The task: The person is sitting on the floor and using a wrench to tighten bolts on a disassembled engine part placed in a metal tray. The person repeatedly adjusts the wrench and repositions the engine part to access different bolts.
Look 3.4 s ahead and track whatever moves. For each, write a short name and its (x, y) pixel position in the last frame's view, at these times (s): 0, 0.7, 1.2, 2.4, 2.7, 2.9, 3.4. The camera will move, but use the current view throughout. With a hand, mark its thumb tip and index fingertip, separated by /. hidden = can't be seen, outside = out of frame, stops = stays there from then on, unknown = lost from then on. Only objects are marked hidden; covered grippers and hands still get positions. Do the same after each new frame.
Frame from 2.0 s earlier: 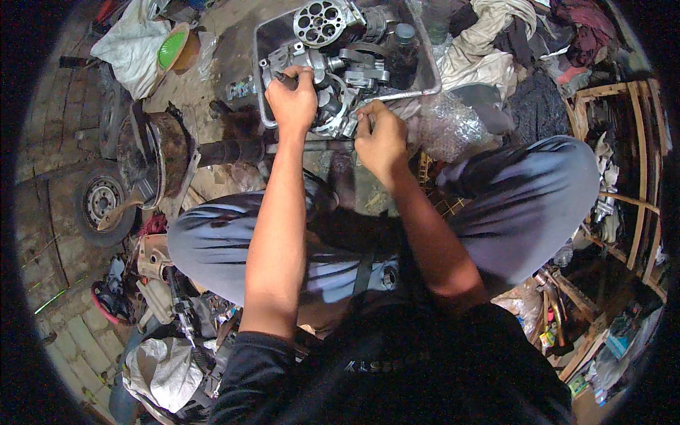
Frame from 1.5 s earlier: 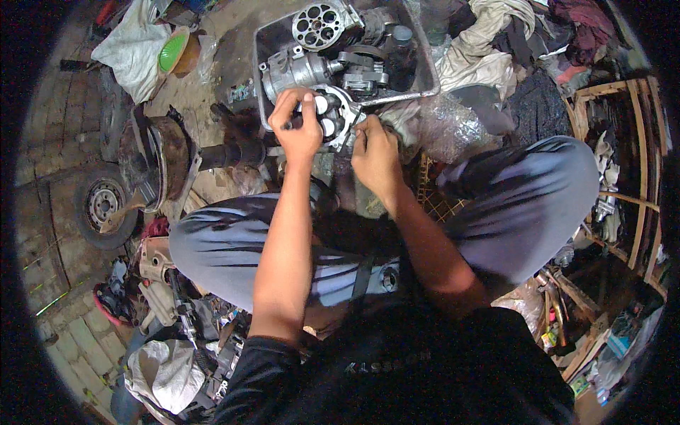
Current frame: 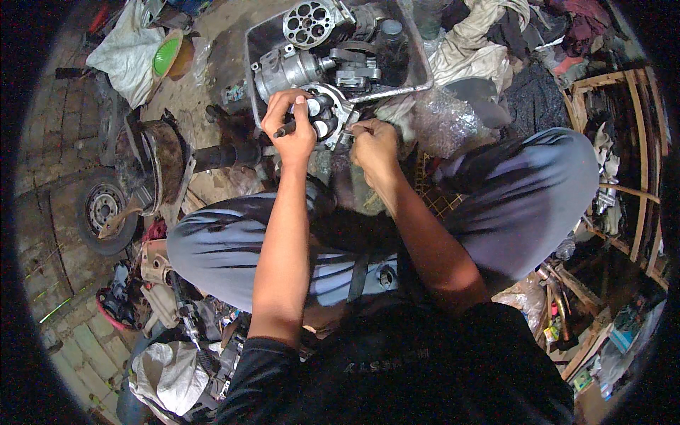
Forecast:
metal compressor assembly with shaft and pistons: (320, 118) (319, 117) (317, 111) (310, 96) stops
small metal tool: (348, 134) (357, 134) (367, 125) (352, 117) (351, 117) (353, 117) (347, 126)
left hand: (299, 98)/(304, 98) (298, 95)/(303, 96) (297, 86)/(300, 90) (296, 62)/(293, 66) stops
right hand: (353, 134)/(347, 129) (351, 130)/(347, 129) (357, 124)/(360, 117) (347, 115)/(348, 112) (346, 113)/(348, 110) (345, 116)/(347, 111) (342, 120)/(346, 118)

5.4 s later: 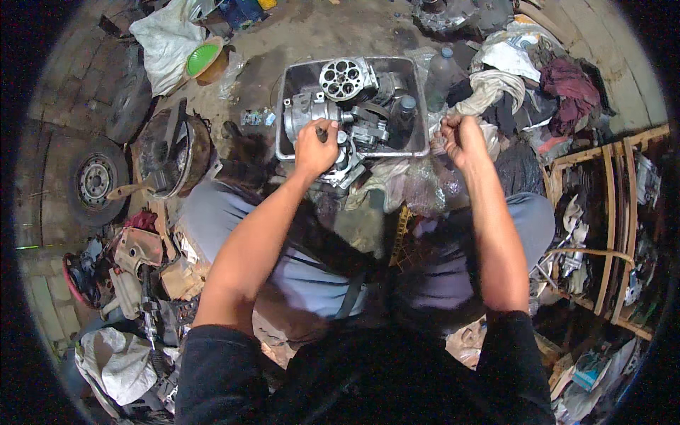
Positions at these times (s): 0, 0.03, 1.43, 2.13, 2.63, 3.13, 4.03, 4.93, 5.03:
metal compressor assembly with shaft and pistons: (339, 157) (338, 157) (350, 122) (354, 130) (353, 131) (354, 130) (356, 131) stops
plastic bottle of dark oil: (402, 122) (402, 122) (421, 154) (410, 221) (402, 220) (400, 219) (444, 127) (408, 116) (409, 118)
left hand: (334, 123)/(332, 129) (332, 122)/(330, 128) (310, 92)/(331, 100) (325, 101)/(341, 107) (335, 104)/(341, 112) (339, 105)/(343, 114) stops
right hand: (446, 113)/(441, 111) (442, 114)/(440, 110) (418, 131)/(427, 127) (395, 164)/(388, 195) (388, 163)/(383, 191) (383, 162)/(383, 191) (438, 101)/(453, 103) (394, 113)/(421, 100) (394, 115)/(420, 100)

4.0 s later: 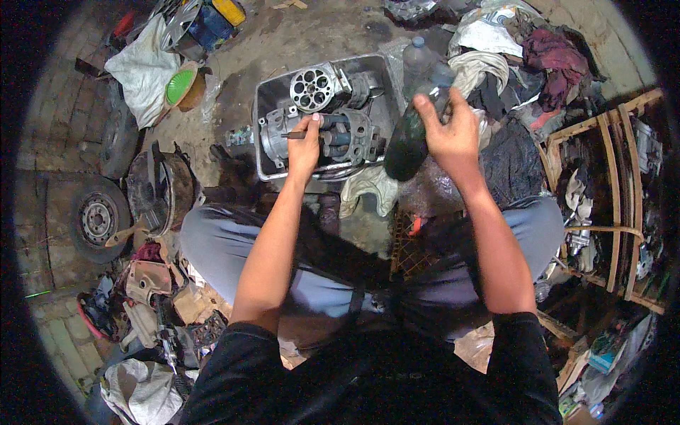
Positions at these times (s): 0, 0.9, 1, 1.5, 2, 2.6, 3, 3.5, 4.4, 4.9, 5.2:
metal compressor assembly with shaft and pistons: (337, 138) (339, 140) (341, 139) (347, 133) stops
plastic bottle of dark oil: (418, 130) (386, 117) (387, 119) (375, 121) (375, 121) (375, 121) (375, 107) (403, 93) (383, 222) (386, 220) (388, 220)
small metal tool: hidden hidden hidden (424, 118) (413, 129) hidden hidden hidden hidden hidden hidden
left hand: (317, 113)/(323, 122) (317, 116)/(327, 118) (318, 116)/(327, 119) (321, 113)/(329, 116) stops
right hand: (413, 98)/(432, 97) (375, 113)/(402, 96) (375, 116)/(401, 96) (411, 127)/(416, 101) (417, 130)/(407, 123) (392, 127)/(399, 87) (385, 111)/(400, 98) (442, 78)/(454, 85) (401, 152)/(387, 171) stops

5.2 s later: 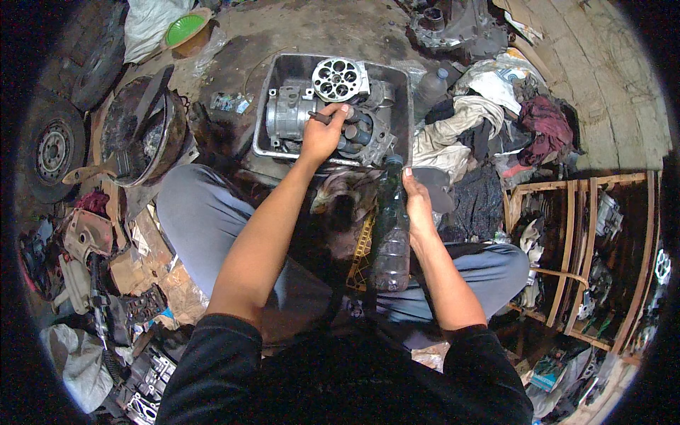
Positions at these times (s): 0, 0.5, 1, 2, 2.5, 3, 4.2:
plastic bottle of dark oil: (392, 225) (393, 226) (447, 137) (404, 131) stops
small metal tool: hidden hidden hidden (428, 136) (445, 182) (405, 179) (409, 162)
right hand: (410, 166)/(387, 178) (412, 166)/(393, 177) (478, 126)/(487, 122) (417, 136)/(433, 120) (444, 169)/(441, 159) (394, 173)/(390, 171) (395, 163)/(398, 160)

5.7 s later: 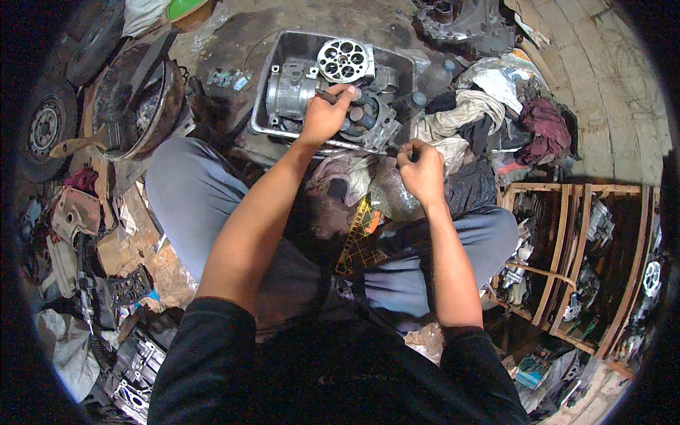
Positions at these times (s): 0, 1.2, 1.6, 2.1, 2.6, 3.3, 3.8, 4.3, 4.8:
metal compressor assembly with shaft and pistons: (362, 115) (363, 115) (364, 115) (363, 115) (362, 114) (363, 115) (362, 114) (374, 124) (362, 118)
small metal tool: (413, 155) (414, 152) (399, 153) (421, 138) (419, 151) (411, 156) (405, 158) (404, 153) (416, 168)
left hand: (353, 89)/(350, 90) (354, 90)/(351, 93) (356, 90)/(351, 93) (356, 90)/(352, 90) (356, 88)/(352, 90) (355, 88)/(351, 90) (354, 89)/(351, 90) (374, 106)/(366, 102) (349, 90)/(349, 94)
right hand: (403, 153)/(405, 152) (406, 149)/(412, 142) (394, 152)/(398, 146) (412, 144)/(414, 140) (405, 144)/(409, 144) (398, 148)/(396, 149) (395, 148)/(397, 152) (401, 150)/(406, 154) (409, 162)/(409, 159)

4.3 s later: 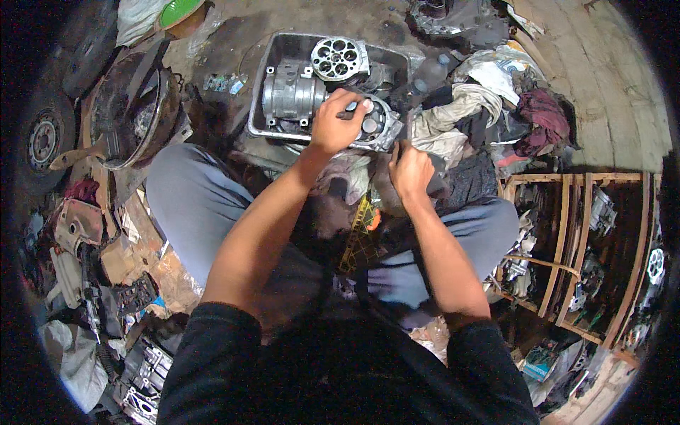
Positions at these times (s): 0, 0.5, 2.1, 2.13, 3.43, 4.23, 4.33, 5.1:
metal compressor assembly with shaft and pistons: (369, 121) (357, 115) (353, 114) (352, 113) (346, 109) stops
small metal tool: (401, 149) (413, 163) (395, 163) (395, 163) (409, 138) (414, 111) (418, 113) (417, 107)
left hand: (369, 103)/(360, 99) (343, 88)/(343, 92) (343, 90)/(341, 91) (343, 90)/(341, 91) (335, 81)/(333, 86) (309, 70)/(285, 54) (320, 62)/(304, 41) (399, 102)/(389, 78)
right hand: (398, 146)/(403, 150) (406, 157)/(406, 154) (386, 162)/(389, 161) (386, 161)/(388, 158) (397, 136)/(401, 137) (404, 101)/(408, 106) (406, 101)/(410, 105) (421, 101)/(420, 104)

